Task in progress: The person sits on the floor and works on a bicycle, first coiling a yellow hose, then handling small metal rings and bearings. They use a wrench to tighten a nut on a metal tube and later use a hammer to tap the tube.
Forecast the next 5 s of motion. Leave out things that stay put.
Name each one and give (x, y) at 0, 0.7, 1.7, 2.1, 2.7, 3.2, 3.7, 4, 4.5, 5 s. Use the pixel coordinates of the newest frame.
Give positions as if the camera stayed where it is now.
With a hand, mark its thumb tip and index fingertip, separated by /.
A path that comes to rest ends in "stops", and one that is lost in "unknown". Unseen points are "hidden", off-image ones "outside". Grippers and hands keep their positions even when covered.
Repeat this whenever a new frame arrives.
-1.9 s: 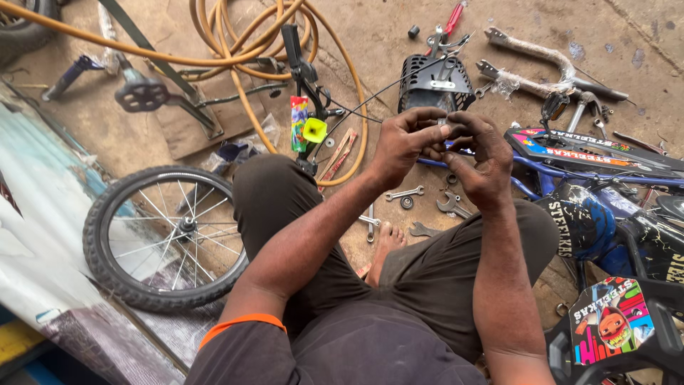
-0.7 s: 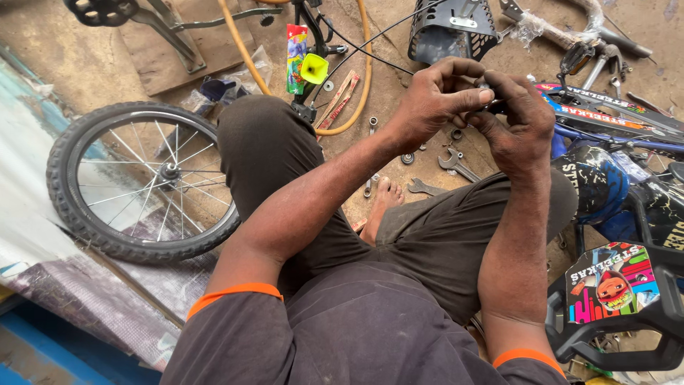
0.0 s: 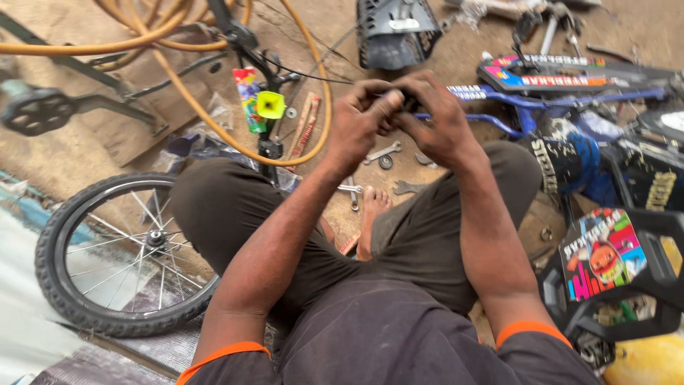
yellow hose: (187, 37) (187, 37) (187, 37) (187, 37) outside outside outside outside outside (222, 1)
black metal bearing cup: (406, 102) hidden hidden (339, 131) stops
left hand: (396, 95)/(396, 88) (369, 70)/(367, 67) (362, 48)/(349, 21) outside outside outside outside (217, 7)/(211, 31) (193, 19)/(179, 11) (197, 1)/outside
right hand: (394, 116)/(396, 84) (332, 166)/(331, 158) (337, 132)/(334, 118) (362, 14)/outside outside outside outside outside outside outside

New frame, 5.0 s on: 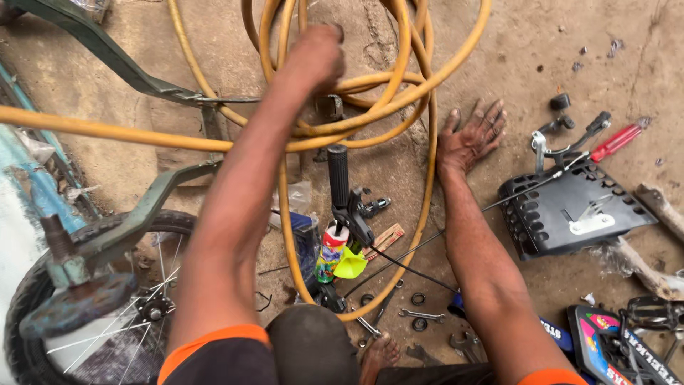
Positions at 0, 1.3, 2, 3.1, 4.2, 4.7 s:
left hand: (329, 57)/(336, 51) (361, 47)/(364, 42) (350, 51)/(356, 58) (366, 55)/(361, 60) (363, 59)/(366, 50) (364, 27)/(362, 38)
right hand: (454, 113)/(483, 101) (453, 122)/(479, 109) (453, 126)/(479, 115) (455, 127)/(482, 115) (451, 125)/(478, 114) (452, 122)/(480, 109)

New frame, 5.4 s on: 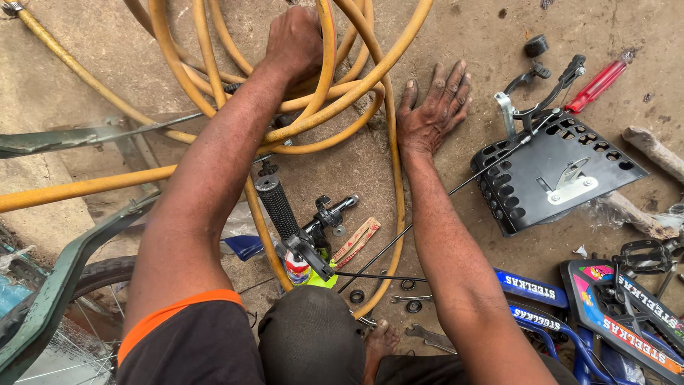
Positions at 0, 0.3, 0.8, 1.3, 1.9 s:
left hand: (332, 39)/(319, 45) (327, 42)/(316, 46) (326, 40)/(308, 29) (334, 65)/(324, 59) (318, 48)/(318, 40)

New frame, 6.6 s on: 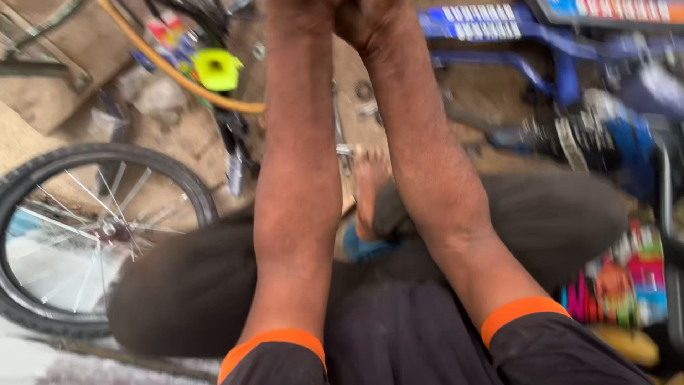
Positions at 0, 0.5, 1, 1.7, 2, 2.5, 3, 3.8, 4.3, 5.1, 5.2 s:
caged ball bearing ring: hidden hidden (366, 59) (351, 62) (350, 63) (345, 51) (374, 88) (373, 70) (374, 72) (366, 64) (366, 64)

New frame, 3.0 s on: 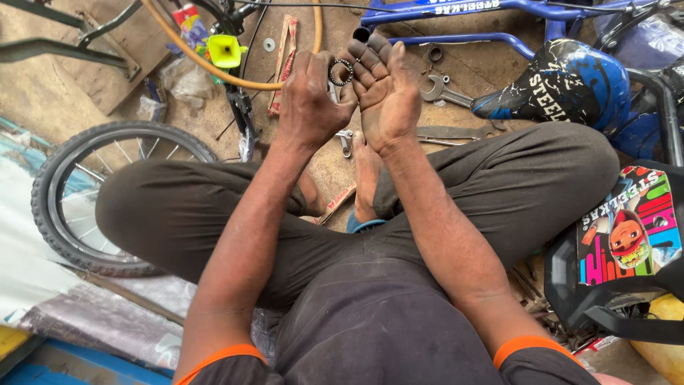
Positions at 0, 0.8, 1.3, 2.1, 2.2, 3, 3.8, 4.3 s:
caged ball bearing ring: (341, 73) (346, 62) (346, 63) (339, 57) (339, 56) (340, 55) (351, 58) (350, 66)
left hand: (345, 84)/(331, 61) (349, 77)/(336, 62) (352, 75)/(337, 57) (346, 68)/(329, 48) (345, 67)/(328, 47) (348, 68)/(331, 50) (358, 67)/(342, 48) (357, 79)/(345, 55)
right hand: (405, 49)/(371, 37) (390, 52)/(375, 33) (387, 50)/(374, 33) (384, 59)/(375, 36) (383, 60)/(375, 36) (385, 57)/(380, 32) (378, 53)/(383, 38) (464, 30)/(435, 38)

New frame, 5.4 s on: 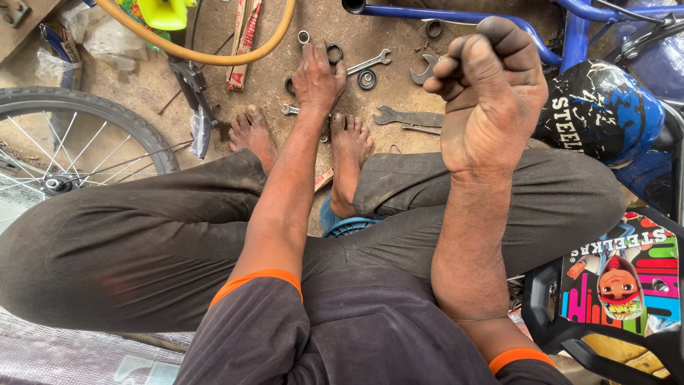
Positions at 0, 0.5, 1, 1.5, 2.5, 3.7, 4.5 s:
black metal bearing cup: (291, 86) (293, 79) (295, 79) (303, 63) (389, 60) (367, 57) (373, 59)
small silver metal piece: hidden hidden hidden hidden (412, 75) (389, 69) (393, 60)
left hand: (334, 63)/(319, 48) (300, 82)/(286, 59) (301, 87)/(288, 68) (324, 69)/(315, 58) (397, 84)/(396, 37) (377, 72)/(370, 33) (379, 76)/(373, 40)
right hand: (479, 45)/(482, 33) (502, 37)/(494, 35) (496, 37)/(487, 35) (486, 36)/(488, 29) (441, 60)/(441, 46) (391, 48)/(395, 41) (410, 48)/(404, 46)

